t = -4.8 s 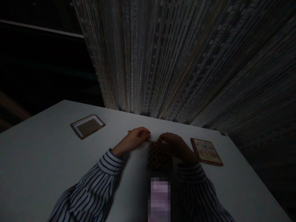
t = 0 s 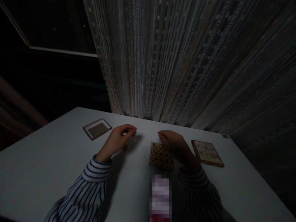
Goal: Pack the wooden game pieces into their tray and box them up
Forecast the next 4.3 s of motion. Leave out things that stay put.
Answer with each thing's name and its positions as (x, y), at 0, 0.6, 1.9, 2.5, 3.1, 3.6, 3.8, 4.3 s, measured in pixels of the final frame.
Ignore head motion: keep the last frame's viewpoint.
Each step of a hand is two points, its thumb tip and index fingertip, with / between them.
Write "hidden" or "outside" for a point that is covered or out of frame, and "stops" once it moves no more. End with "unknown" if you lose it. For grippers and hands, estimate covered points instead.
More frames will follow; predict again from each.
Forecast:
round wooden game piece: (125, 148) hidden (128, 148) (130, 150) (139, 153) (150, 146) (155, 144) (162, 140)
left hand: (138, 131)/(137, 131) (126, 147)/(127, 142) (133, 149)/(131, 146) (137, 151)/(134, 150) (142, 149)/(141, 150) (151, 145)/(151, 141) (156, 143)/(154, 139) (164, 140)/(161, 137)
right hand: (160, 136)/(156, 135) (147, 141)/(142, 137) (146, 145)/(142, 141) (149, 144)/(145, 140) (159, 148)/(155, 145) (165, 146)/(161, 142) (166, 146)/(162, 141) (168, 143)/(164, 140)

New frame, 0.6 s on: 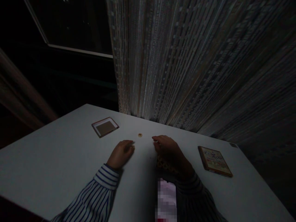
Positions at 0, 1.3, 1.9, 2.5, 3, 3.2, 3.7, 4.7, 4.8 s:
round wooden game piece: hidden (136, 148) (139, 151) (148, 154) (158, 148) (164, 147) (172, 144) (178, 142) (178, 141)
left hand: (134, 147)/(134, 142) (140, 150)/(138, 146) (145, 152)/(142, 151) (150, 150)/(149, 151) (159, 147)/(159, 144) (165, 145)/(162, 142) (174, 143)/(170, 140) (178, 141)/(178, 140) (178, 142)/(177, 141)
right hand: (155, 143)/(150, 139) (153, 147)/(150, 142) (157, 146)/(153, 142) (168, 151)/(163, 148) (173, 150)/(169, 145) (175, 149)/(170, 145) (177, 147)/(172, 143) (176, 145)/(174, 140) (176, 146)/(174, 140)

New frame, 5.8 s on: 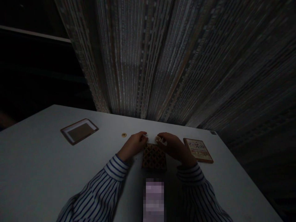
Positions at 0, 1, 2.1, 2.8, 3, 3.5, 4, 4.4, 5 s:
left hand: (148, 138)/(149, 134) (144, 143)/(144, 137) (144, 145)/(143, 140) (144, 146)/(144, 141) (144, 146)/(144, 141) (141, 140)/(143, 139) (140, 134)/(139, 136) (138, 134)/(139, 134) (118, 139)/(116, 133)
right hand: (159, 142)/(156, 138) (159, 148)/(157, 147) (159, 149)/(156, 148) (158, 149)/(156, 149) (159, 149)/(155, 148) (162, 144)/(159, 142) (163, 139)/(161, 139) (163, 138)/(159, 135) (152, 135)/(149, 132)

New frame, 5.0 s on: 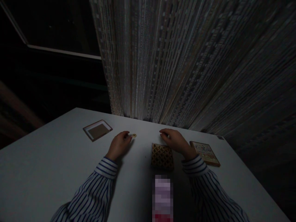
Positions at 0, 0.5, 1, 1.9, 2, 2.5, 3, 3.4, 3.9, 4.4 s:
round wooden game piece: (134, 136) (134, 136) (134, 136) (143, 136) (145, 136) (155, 137) (163, 138) (163, 137) (164, 139) (165, 139)
left hand: (131, 137)/(129, 133) (135, 138)/(132, 134) (135, 136)/(134, 136) (146, 137)/(144, 134) (148, 138)/(146, 134) (158, 140)/(157, 135) (166, 142)/(165, 135) (168, 138)/(166, 136) (165, 138)/(165, 135) (165, 138)/(165, 138)
right hand: (161, 134)/(158, 132) (148, 138)/(146, 138) (148, 140)/(146, 139) (157, 141)/(154, 138) (158, 141)/(155, 138) (166, 140)/(162, 136) (171, 139)/(167, 135) (172, 139)/(169, 135) (168, 142)/(165, 138) (166, 143)/(164, 139)

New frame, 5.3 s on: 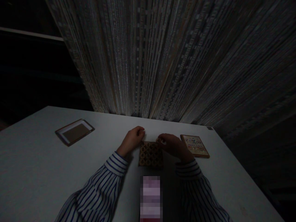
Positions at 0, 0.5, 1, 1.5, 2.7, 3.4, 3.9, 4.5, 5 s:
left hand: (144, 132)/(145, 131) (143, 136)/(144, 135) (143, 137)/(144, 136) (143, 138)/(143, 137) (144, 140)/(143, 137) (144, 140)/(143, 137) (143, 139)/(143, 140) (142, 137)/(143, 139) (138, 162)/(136, 147)
right hand: (159, 143)/(158, 141) (161, 146)/(159, 145) (161, 146)/(159, 145) (162, 146)/(159, 144) (159, 145)/(160, 145) (159, 144)/(160, 145) (162, 145)/(160, 144) (163, 144)/(161, 141) (164, 160)/(164, 148)

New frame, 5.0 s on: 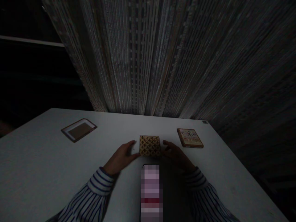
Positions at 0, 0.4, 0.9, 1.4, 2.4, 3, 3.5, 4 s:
left hand: (138, 153)/(135, 141) (140, 159)/(140, 150) (138, 157)/(140, 151) (137, 157)/(138, 151) (125, 156)/(126, 157) (95, 159)/(96, 151) (62, 148)/(64, 145) (62, 140)/(69, 136)
right hand: (161, 151)/(161, 141) (157, 157)/(156, 150) (157, 156)/(155, 150) (155, 156)/(153, 151) (163, 147)/(161, 144) (132, 136)/(130, 136) (105, 138)/(104, 141) (93, 132)/(95, 133)

